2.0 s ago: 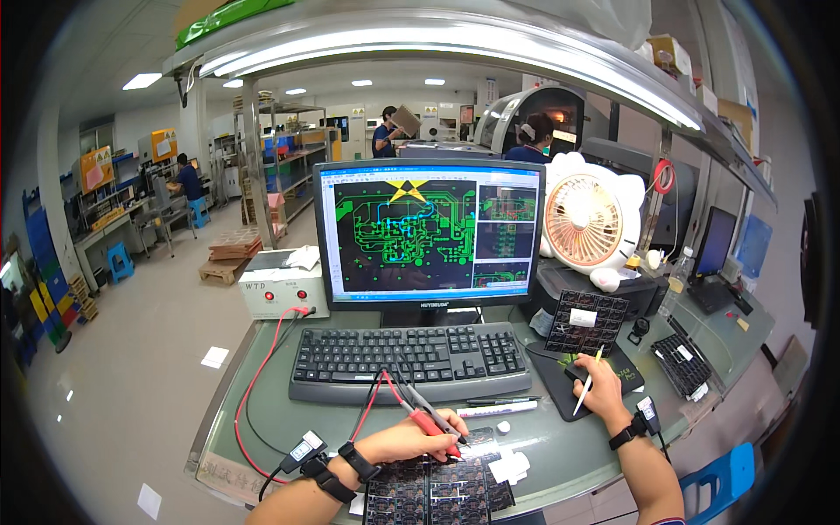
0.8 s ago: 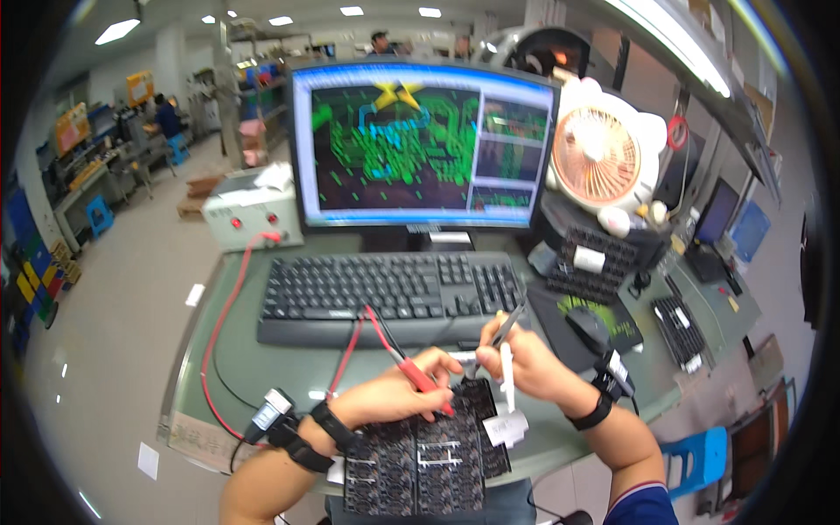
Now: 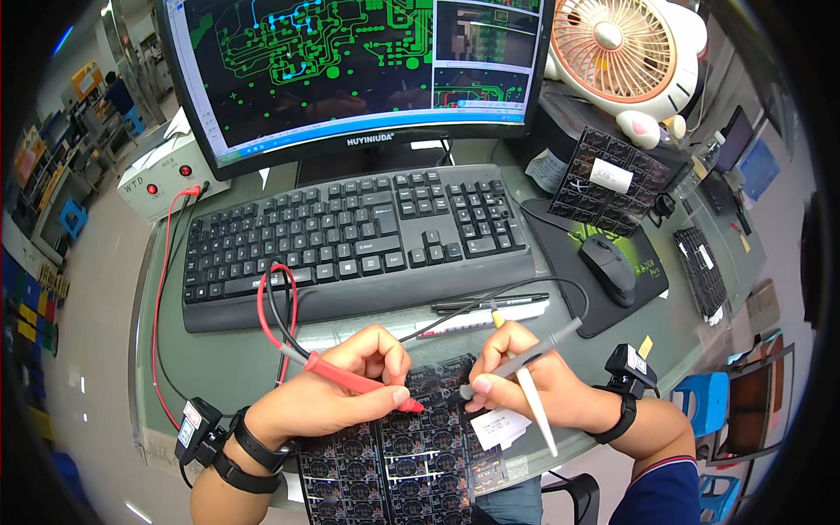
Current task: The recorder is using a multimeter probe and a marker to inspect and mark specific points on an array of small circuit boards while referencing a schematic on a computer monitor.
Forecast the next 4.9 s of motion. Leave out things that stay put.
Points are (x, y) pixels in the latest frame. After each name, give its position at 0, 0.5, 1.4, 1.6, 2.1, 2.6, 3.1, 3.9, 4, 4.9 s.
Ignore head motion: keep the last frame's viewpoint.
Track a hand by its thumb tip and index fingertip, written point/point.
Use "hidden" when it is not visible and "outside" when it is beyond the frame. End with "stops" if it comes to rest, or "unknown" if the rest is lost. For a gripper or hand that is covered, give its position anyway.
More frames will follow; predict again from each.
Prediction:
red multimeter probe: (354, 382) (360, 392) (364, 395) (362, 389) (365, 391) (365, 386) (377, 387) (367, 397) stops
gray multimeter probe: (517, 362) (520, 374) (517, 377) (519, 376) (519, 378) (516, 375) (504, 378) (526, 376) stops
left hand: (407, 396)/(391, 377) (411, 408)/(393, 384) (411, 413)/(393, 389) (417, 407)/(392, 384) (416, 403)/(393, 386) (418, 399)/(392, 379) (425, 398)/(402, 384) (416, 407)/(395, 384) stops
right hand: (474, 383)/(487, 372) (472, 399)/(489, 381) (468, 403)/(485, 387) (469, 406)/(486, 389) (469, 407)/(484, 390) (467, 401)/(484, 385) (468, 398)/(482, 385) (475, 402)/(492, 390) stops

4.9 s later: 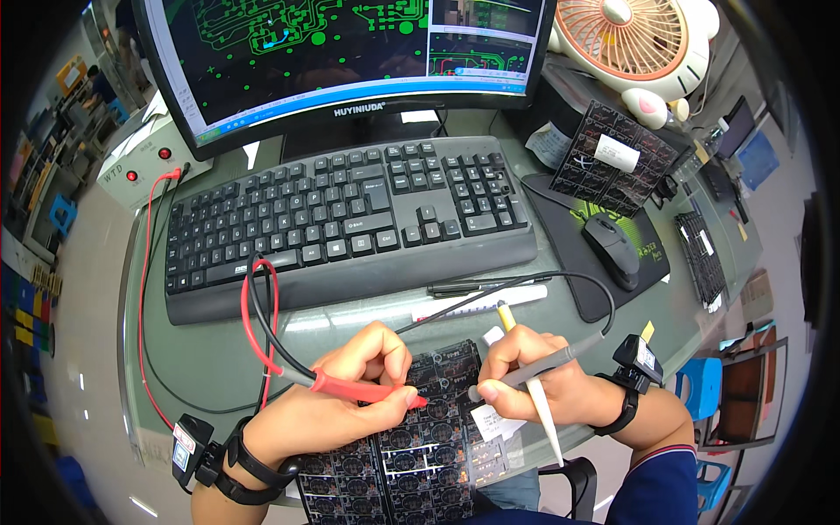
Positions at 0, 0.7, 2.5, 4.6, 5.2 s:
gray multimeter probe: (532, 370) (342, 333) (346, 339) (529, 366) (529, 375)
white pen-like tool with yellow tip: (535, 387) (554, 408) (522, 449) (534, 390) (525, 397)
left hand: (413, 400)/(391, 375) (413, 401)/(411, 381) (420, 402)/(412, 384) (414, 404)/(400, 380) (412, 408)/(398, 386)
right hand: (475, 396)/(497, 378) (495, 410)/(460, 362) (470, 438)/(480, 426) (475, 393)/(489, 377) (468, 399)/(488, 384)

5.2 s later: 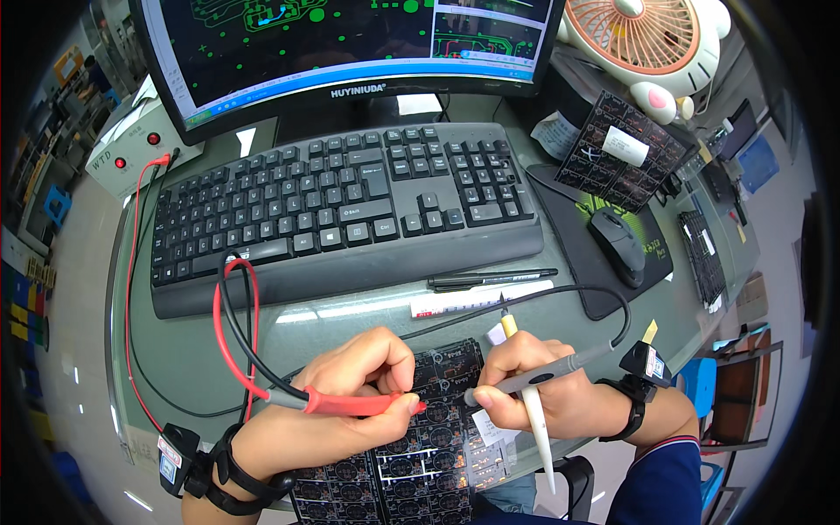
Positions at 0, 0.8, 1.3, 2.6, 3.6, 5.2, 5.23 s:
red multimeter probe: (354, 404) (352, 396) (360, 404) (358, 395) (358, 383) (238, 304) (240, 306)
gray multimeter probe: (535, 375) (531, 373) (518, 357) (358, 338) (361, 328) (222, 259) (221, 264)
white pen-like tool with yellow tip: (532, 399) (528, 397) (524, 391) (535, 449) (565, 343) (587, 446) (573, 441)
black circuit board panel: (379, 466) (379, 466) (379, 466) (379, 466) (379, 466) (451, 298) (452, 305)
left hand: (411, 409)/(396, 386) (418, 396)/(392, 379) (418, 404)/(418, 369) (414, 404)/(404, 387) (412, 397)/(400, 383) (260, 276)/(335, 256) (257, 282)/(331, 259)
right hand: (471, 400)/(493, 384) (470, 397)/(491, 381) (456, 394)/(474, 367) (471, 433)/(485, 421) (513, 306)/(503, 281) (547, 427)/(534, 345) (514, 425)/(497, 353)

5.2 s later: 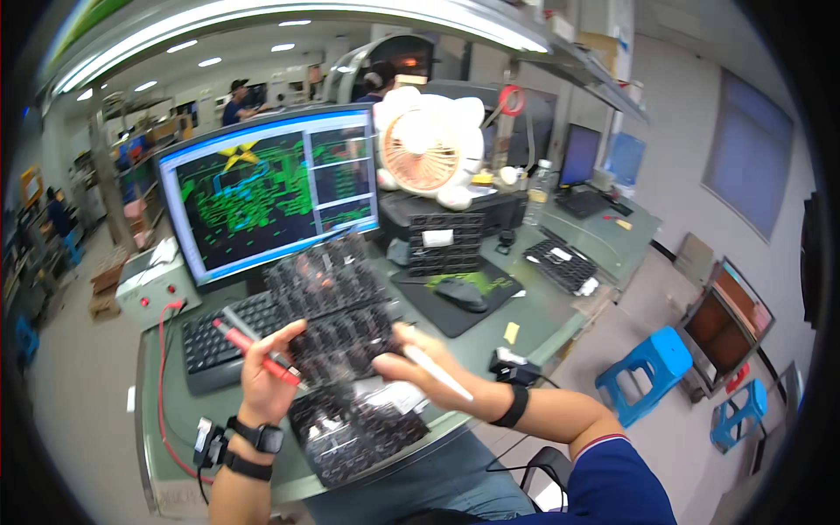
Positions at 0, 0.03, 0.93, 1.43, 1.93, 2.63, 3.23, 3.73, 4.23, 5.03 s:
red multimeter probe: (257, 353) (259, 353) (251, 354) (367, 345) (372, 328) (366, 331) (368, 328) (373, 344) (352, 348) (265, 349)
gray multimeter probe: (249, 332) (250, 333) (246, 336) (379, 331) (389, 309) (383, 314) (385, 310) (388, 326) (368, 328) (260, 331)
white pen-like tool with yellow tip: (430, 367) (429, 373) (524, 268) (346, 252) (334, 264) (306, 258) (315, 244) (343, 253) (351, 267) (407, 317)
black circuit board panel: (332, 311) (332, 314) (562, 264) stops
left hand: (267, 339)/(298, 326) (266, 341)/(296, 327) (263, 339)/(289, 338) (402, 343)/(406, 319) (413, 329)/(410, 327) (396, 337)/(387, 338) (401, 332)/(392, 332) (405, 344)/(399, 347) (388, 348)/(390, 343) (263, 324)/(285, 344)
right hand: (386, 350)/(373, 327) (378, 359)/(365, 339) (519, 265)/(522, 252) (345, 240)/(347, 234) (331, 253)/(337, 255) (314, 255)/(309, 253) (326, 234)/(320, 229) (336, 230)/(333, 227) (326, 249)/(321, 249) (384, 303)/(383, 298)

